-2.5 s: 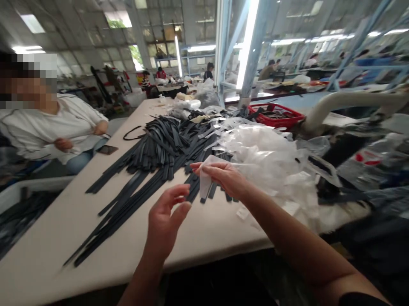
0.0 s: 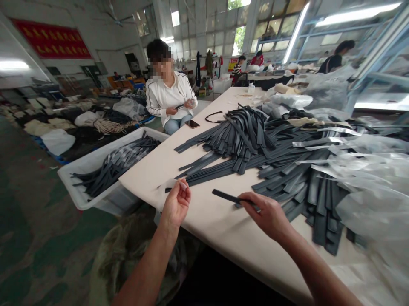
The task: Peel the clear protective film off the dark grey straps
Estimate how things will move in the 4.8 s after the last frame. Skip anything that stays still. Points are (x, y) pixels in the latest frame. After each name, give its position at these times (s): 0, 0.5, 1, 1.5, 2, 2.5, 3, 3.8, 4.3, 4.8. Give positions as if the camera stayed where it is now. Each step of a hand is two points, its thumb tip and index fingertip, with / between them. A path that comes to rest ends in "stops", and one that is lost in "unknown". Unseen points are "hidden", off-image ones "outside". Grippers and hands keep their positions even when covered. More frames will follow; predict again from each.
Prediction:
clear plastic film sleeve: (161, 196) (161, 192) (161, 196) (160, 199) (164, 206) (147, 195) (147, 181) (156, 180) (162, 179) (179, 192)
dark grey strap: (272, 212) (237, 205) (238, 206) (235, 207) (229, 209) (216, 210) (216, 217) (212, 226) (217, 234) (209, 232)
left hand: (178, 184)/(178, 181) (175, 182)/(176, 183) (176, 187)/(176, 186) (175, 189)/(174, 190) (182, 193)/(183, 194) (178, 196)/(181, 195) (180, 200)/(185, 199) (188, 205)/(194, 204) (197, 211)/(202, 212) (203, 221)/(209, 222)
right hand: (244, 201)/(240, 200) (212, 205)/(206, 198) (212, 203)/(206, 195) (210, 204)/(204, 197) (204, 206)/(197, 196) (208, 210)/(200, 196) (213, 216)/(205, 201) (216, 229)/(209, 210) (226, 241)/(217, 221) (223, 256)/(213, 230)

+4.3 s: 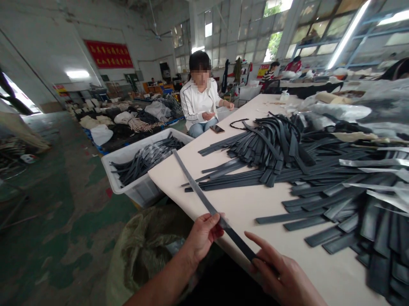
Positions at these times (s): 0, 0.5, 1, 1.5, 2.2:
clear plastic film sleeve: (190, 178) (205, 194) (213, 201) (213, 268) outside
dark grey strap: (242, 245) (234, 241) (232, 238) (216, 281) outside
left hand: (222, 216)/(226, 218) (229, 227)/(234, 231) (229, 232)/(236, 234) (197, 180)/(199, 177) (265, 248)/(269, 239)
right hand: (251, 255)/(241, 231) (250, 270)/(240, 239) (253, 267)/(234, 259) outside (280, 220)/(258, 211)

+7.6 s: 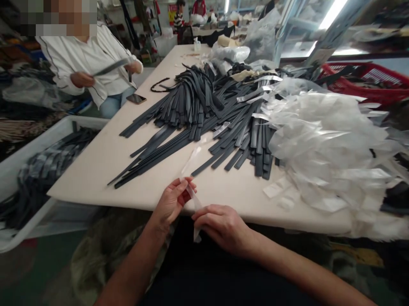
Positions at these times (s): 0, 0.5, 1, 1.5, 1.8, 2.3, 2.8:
clear plastic film sleeve: (187, 168) (191, 175) (193, 159) (195, 163) (196, 170) (209, 159) (208, 163)
left hand: (187, 180)/(189, 178) (197, 192)/(199, 192) (178, 194)/(180, 190) (165, 188)/(170, 180) (168, 191)/(175, 183) (150, 208)/(156, 200) (189, 190)/(187, 184)
right hand: (202, 226)/(196, 231) (186, 178)/(181, 185) (196, 149)/(191, 155) (183, 173)/(174, 177) (178, 179)/(174, 187) (194, 170)/(198, 173) (204, 181)/(204, 182)

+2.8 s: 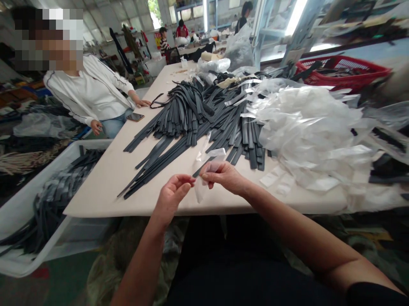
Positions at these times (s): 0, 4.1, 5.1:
clear plastic film sleeve: (203, 162) hidden (118, 223)
right hand: (202, 177)/(203, 179) (256, 143)/(253, 141) (159, 214)/(171, 217)

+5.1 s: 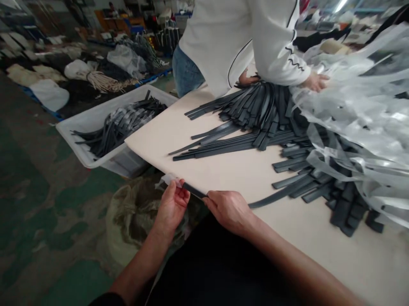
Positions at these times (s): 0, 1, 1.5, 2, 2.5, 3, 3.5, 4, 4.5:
clear plastic film sleeve: (166, 181) (144, 178) (149, 182) (176, 200) (200, 207) (212, 213) (199, 230) (196, 280) (238, 305)
dark grey strap: (243, 207) (221, 213) (206, 212) (204, 212) (218, 218) (218, 219) (202, 234) (201, 287) outside
left hand: (173, 179)/(175, 181) (168, 190)/(170, 190) (178, 201)/(182, 198) (203, 216)/(207, 211) (214, 211)/(214, 208) (215, 216)/(217, 213) (161, 193)/(173, 190) (188, 211)/(193, 204) (233, 247)/(235, 242)
right hand: (204, 198)/(212, 208) (210, 209)/(197, 189) (213, 213)/(200, 193) (229, 227)/(214, 206) (243, 243)/(229, 216) (237, 241)/(224, 239) (263, 298)/(248, 292) (257, 256)/(239, 254) (311, 206)/(289, 196)

